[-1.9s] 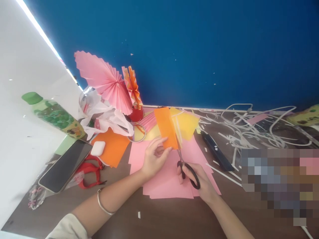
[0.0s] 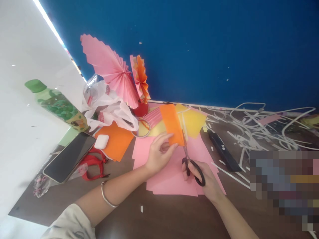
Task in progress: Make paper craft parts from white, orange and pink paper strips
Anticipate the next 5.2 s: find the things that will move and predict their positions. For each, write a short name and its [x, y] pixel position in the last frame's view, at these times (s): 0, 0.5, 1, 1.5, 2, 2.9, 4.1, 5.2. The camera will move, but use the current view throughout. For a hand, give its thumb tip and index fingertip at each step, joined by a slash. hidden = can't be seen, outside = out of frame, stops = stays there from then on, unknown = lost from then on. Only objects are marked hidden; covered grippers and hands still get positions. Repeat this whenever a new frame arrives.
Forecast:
orange paper rectangle: [172, 124] [172, 124] [172, 123] [172, 122] [173, 121] [169, 128] [170, 131] [170, 131]
left hand: [176, 145]/[174, 135] [176, 145]/[174, 135] [176, 144]/[173, 135] [176, 144]/[173, 135] [174, 142]/[172, 134] [173, 140]/[174, 143] [175, 141]/[174, 149] [176, 142]/[174, 150]
right hand: [186, 161]/[185, 172] [186, 161]/[186, 173] [186, 160]/[186, 173] [186, 160]/[186, 173] [185, 161]/[187, 174] [183, 167]/[188, 177] [188, 164]/[186, 176] [186, 164]/[187, 175]

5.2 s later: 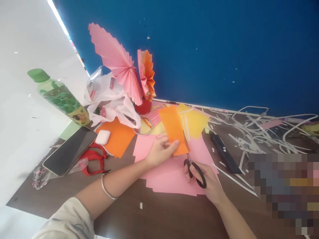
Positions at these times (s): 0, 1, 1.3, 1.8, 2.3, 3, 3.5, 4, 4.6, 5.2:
orange paper rectangle: [173, 130] [176, 131] [175, 131] [176, 132] [178, 134] [180, 135] [181, 136] [182, 138] [183, 138] [185, 140]
left hand: [179, 141]/[176, 149] [180, 142]/[178, 150] [181, 142]/[179, 150] [182, 143]/[180, 151] [183, 145]/[181, 152] [183, 147]/[183, 155] [185, 148]/[185, 156] [185, 150]/[184, 158] [186, 150]/[184, 158] [187, 152]/[185, 158]

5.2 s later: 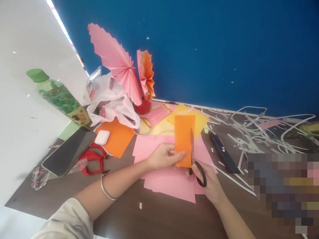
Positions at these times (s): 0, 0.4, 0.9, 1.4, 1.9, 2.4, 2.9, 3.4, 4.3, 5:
orange paper rectangle: [184, 140] [185, 141] [186, 144] [185, 144] [185, 144] [185, 144] [179, 145] [178, 145] [180, 152] [181, 153]
left hand: [186, 152]/[185, 158] [187, 153]/[187, 161] [187, 156]/[186, 163] [187, 156]/[185, 163] [188, 157]/[185, 164] [188, 156]/[186, 164] [177, 140]/[174, 149] [177, 142]/[167, 151] [181, 145]/[172, 155] [181, 148]/[168, 155]

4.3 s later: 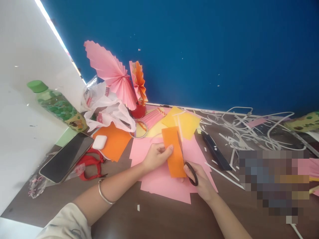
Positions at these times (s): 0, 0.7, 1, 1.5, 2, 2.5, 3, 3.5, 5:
orange paper rectangle: [174, 152] [175, 153] [177, 156] [177, 156] [178, 159] [178, 159] [177, 158] [177, 159] [179, 163]
left hand: [174, 146]/[166, 155] [174, 148]/[163, 156] [176, 151]/[162, 157] [176, 151]/[162, 157] [178, 155]/[166, 162] [177, 155]/[166, 161] [177, 154]/[166, 162] [177, 154]/[164, 160] [179, 159]/[165, 163]
right hand: [183, 163]/[184, 176] [183, 163]/[186, 175] [183, 164]/[188, 173] [183, 164]/[184, 171] [185, 164]/[176, 167] [183, 164]/[180, 170] [183, 163]/[184, 172] [181, 165]/[185, 173] [186, 163]/[177, 165]

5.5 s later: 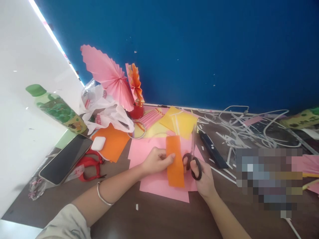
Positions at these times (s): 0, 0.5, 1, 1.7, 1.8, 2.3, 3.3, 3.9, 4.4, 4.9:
black-handled scissors: [192, 157] [225, 154] [219, 153] [219, 155] [218, 158] stops
orange paper rectangle: [175, 161] [156, 137] [143, 136] [143, 136] [146, 134] hidden hidden hidden hidden hidden
white tape roll: [138, 130] hidden hidden [131, 139] [133, 143] [151, 161] [172, 169] [169, 173] [161, 173] [159, 171]
left hand: [174, 154]/[164, 163] [158, 132]/[150, 141] [126, 149]/[127, 147] [133, 143]/[135, 143] [135, 146]/[137, 145] [155, 163]/[158, 154] [171, 194]/[175, 183] [170, 194]/[172, 194] [166, 186]/[167, 192] [163, 182]/[164, 188]
right hand: [191, 159]/[186, 167] [205, 149]/[201, 151] [203, 152]/[204, 150] [194, 158]/[189, 156] [189, 160]/[184, 157] [165, 160]/[159, 151] [178, 156]/[169, 151] [175, 160]/[168, 153] [182, 179]/[171, 174] [177, 176]/[166, 171]

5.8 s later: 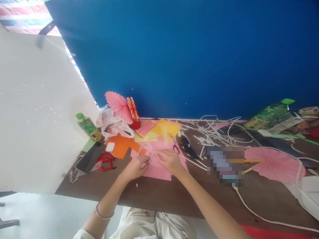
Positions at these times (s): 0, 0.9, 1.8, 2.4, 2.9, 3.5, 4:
white tape roll: [146, 153] hidden [133, 143] [131, 142] [127, 147] [130, 148] [130, 148]
thin orange paper strip: [160, 155] [160, 155] [160, 155] [160, 155] [160, 155] [160, 155] [155, 145]
white tape strip: hidden [157, 151] [152, 150] [150, 152] [179, 150] [200, 161] [183, 149]
right hand: [159, 153]/[154, 154] [173, 154]/[170, 154] [168, 156]/[168, 154] [165, 159]/[166, 161] [188, 164]/[188, 164] [206, 171]/[206, 169] [181, 157]/[181, 156]

